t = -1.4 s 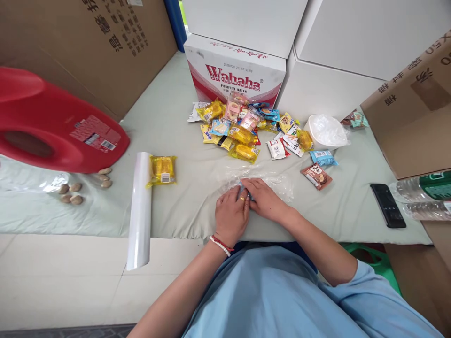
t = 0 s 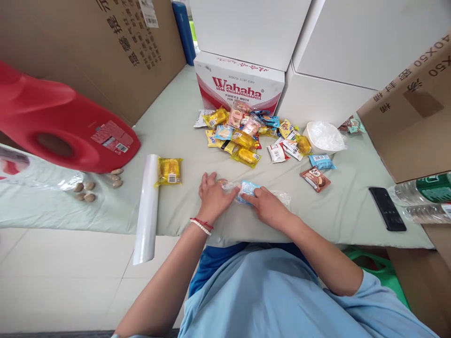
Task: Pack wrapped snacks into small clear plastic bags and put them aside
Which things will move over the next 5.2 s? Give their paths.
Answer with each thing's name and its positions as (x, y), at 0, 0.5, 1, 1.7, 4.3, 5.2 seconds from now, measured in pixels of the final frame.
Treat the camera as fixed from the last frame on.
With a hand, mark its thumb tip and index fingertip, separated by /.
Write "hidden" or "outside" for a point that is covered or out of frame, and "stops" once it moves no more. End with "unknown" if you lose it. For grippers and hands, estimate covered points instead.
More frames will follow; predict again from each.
light blue snack packet: (247, 191) (253, 187) (254, 190) (248, 189) hidden (352, 135)
clear plastic wrap: (254, 192) (255, 188) (264, 194) (246, 186) hidden hidden
clear plastic wrap: hidden hidden hidden hidden (343, 137) (242, 205)
left hand: (231, 185)/(225, 182) (250, 193)/(256, 189) (253, 202)/(259, 188) (246, 190)/(241, 185) (220, 211)/(220, 207) (242, 209)/(238, 210)
right hand: (255, 204)/(241, 196) (258, 208)/(250, 203) (275, 196)/(275, 197) (251, 184)/(250, 188) (350, 129)/(351, 128) (310, 158)/(312, 149)

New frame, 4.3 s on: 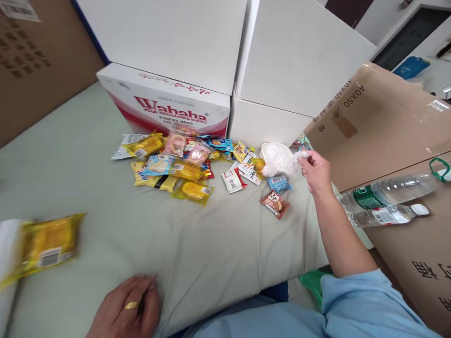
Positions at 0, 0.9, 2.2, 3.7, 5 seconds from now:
clear plastic wrap: (294, 163) (186, 273) (215, 258) (199, 266) (195, 268)
left hand: (152, 287)/(153, 280) (182, 284)/(181, 280) (176, 287)/(175, 274) (187, 293)/(181, 287) (161, 263)/(170, 271)
right hand: (299, 157)/(299, 154) (268, 184)/(269, 174) (234, 249)/(237, 244) (228, 257)/(233, 247) (217, 293)/(208, 251)

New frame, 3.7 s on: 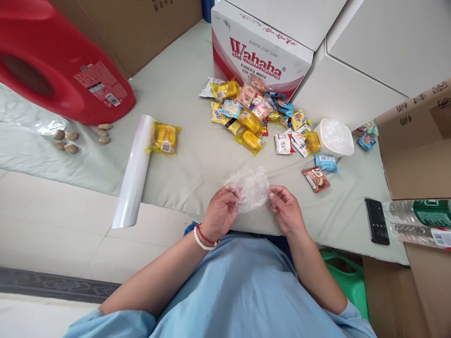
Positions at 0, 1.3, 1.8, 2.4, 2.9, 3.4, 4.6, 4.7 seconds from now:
clear plastic wrap: (248, 189) (246, 187) (249, 197) (255, 204) (258, 204) (255, 197) (255, 194) (256, 190)
left hand: (239, 199)/(236, 195) (227, 174)/(228, 183) (217, 172)/(212, 177) (228, 205)/(237, 208) (230, 218)/(238, 187) (222, 192)/(229, 180) (242, 182)/(242, 167) (239, 180)/(239, 163)
right hand: (271, 193)/(273, 191) (256, 212)/(258, 182) (291, 187)/(290, 191) (284, 206)/(280, 190) (285, 177)/(286, 182) (280, 180)/(283, 174) (267, 203)/(267, 185) (280, 206)/(278, 191)

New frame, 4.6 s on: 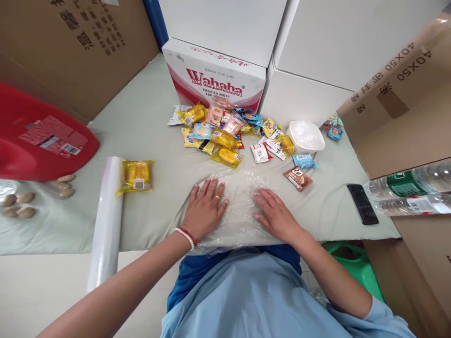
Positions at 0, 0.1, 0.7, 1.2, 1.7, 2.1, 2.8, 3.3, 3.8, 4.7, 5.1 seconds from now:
yellow wrapped cake: (223, 138) (223, 138) (222, 138) (238, 163) (234, 200) (234, 200) (234, 200) (234, 200) (234, 200) hidden hidden
yellow wrapped cake: (228, 157) (228, 157) (228, 157) (228, 157) (228, 157) (233, 153) (252, 153) stops
yellow packet with black stripe: (207, 146) (207, 146) (207, 146) (207, 146) (207, 146) (207, 146) (209, 146) (238, 197) (238, 195) (235, 199) (235, 198)
left hand: (228, 201)/(225, 185) (224, 199)/(221, 181) (227, 198)/(222, 179) (226, 197)/(222, 179) (222, 195)/(222, 179) stops
right hand: (257, 215)/(252, 197) (271, 214)/(266, 199) (231, 139)/(233, 134) (240, 170)/(241, 159) (230, 172)/(232, 173) (233, 159)/(229, 147) (205, 149)/(208, 145) (254, 205)/(238, 197) (242, 201)/(230, 190) (235, 214)/(227, 194) (239, 207)/(230, 191)

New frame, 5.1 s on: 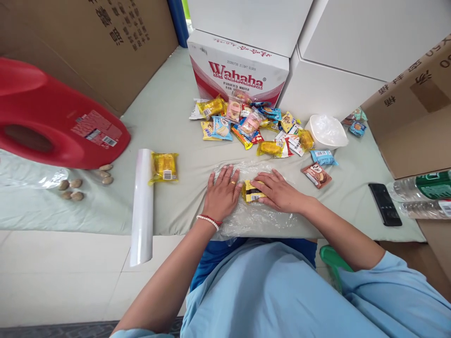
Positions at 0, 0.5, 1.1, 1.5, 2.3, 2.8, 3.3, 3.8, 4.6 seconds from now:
clear plastic wrap: (254, 209) (254, 209) (254, 201) (256, 191) (249, 184) (241, 184) (232, 184) (234, 183) (253, 193)
left hand: (240, 185)/(239, 171) (235, 183)/(234, 169) (218, 240)/(231, 226) (221, 216)/(223, 221) (209, 186)/(209, 193) (209, 185)/(209, 190) (254, 205)/(265, 194) (257, 198)/(259, 195) (247, 211)/(256, 210)
right hand: (258, 200)/(249, 185) (257, 201)/(247, 186) (287, 230)/(280, 223) (292, 202)/(286, 204) (277, 176)/(278, 180) (257, 185)/(251, 181) (257, 187)/(251, 185) (250, 171)/(246, 160) (262, 202)/(245, 198)

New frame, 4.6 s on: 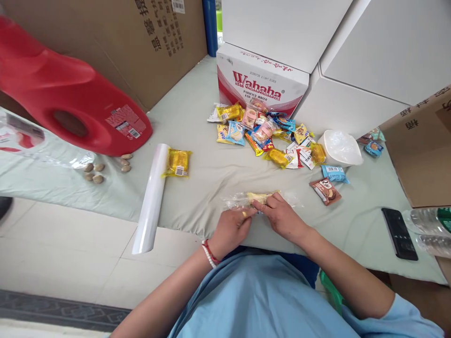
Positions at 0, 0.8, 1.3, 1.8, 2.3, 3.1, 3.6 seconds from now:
clear plastic wrap: (259, 200) (260, 200) (270, 196) (269, 197) (266, 196) (274, 196) (252, 196)
yellow packet with black stripe: (260, 199) (260, 199) (262, 196) (261, 196) (260, 196) (263, 195) (251, 197)
left hand: (250, 217)/(260, 217) (252, 202)/(247, 203) (259, 207)/(264, 198) (258, 209)/(264, 196) (257, 209)/(263, 196) (261, 209)/(267, 197) (249, 198)/(246, 193)
right hand: (266, 210)/(250, 204) (262, 210)/(257, 211) (293, 187)/(287, 185) (284, 199)/(281, 193) (283, 197)/(272, 195) (289, 192)/(293, 195) (262, 190)/(263, 194)

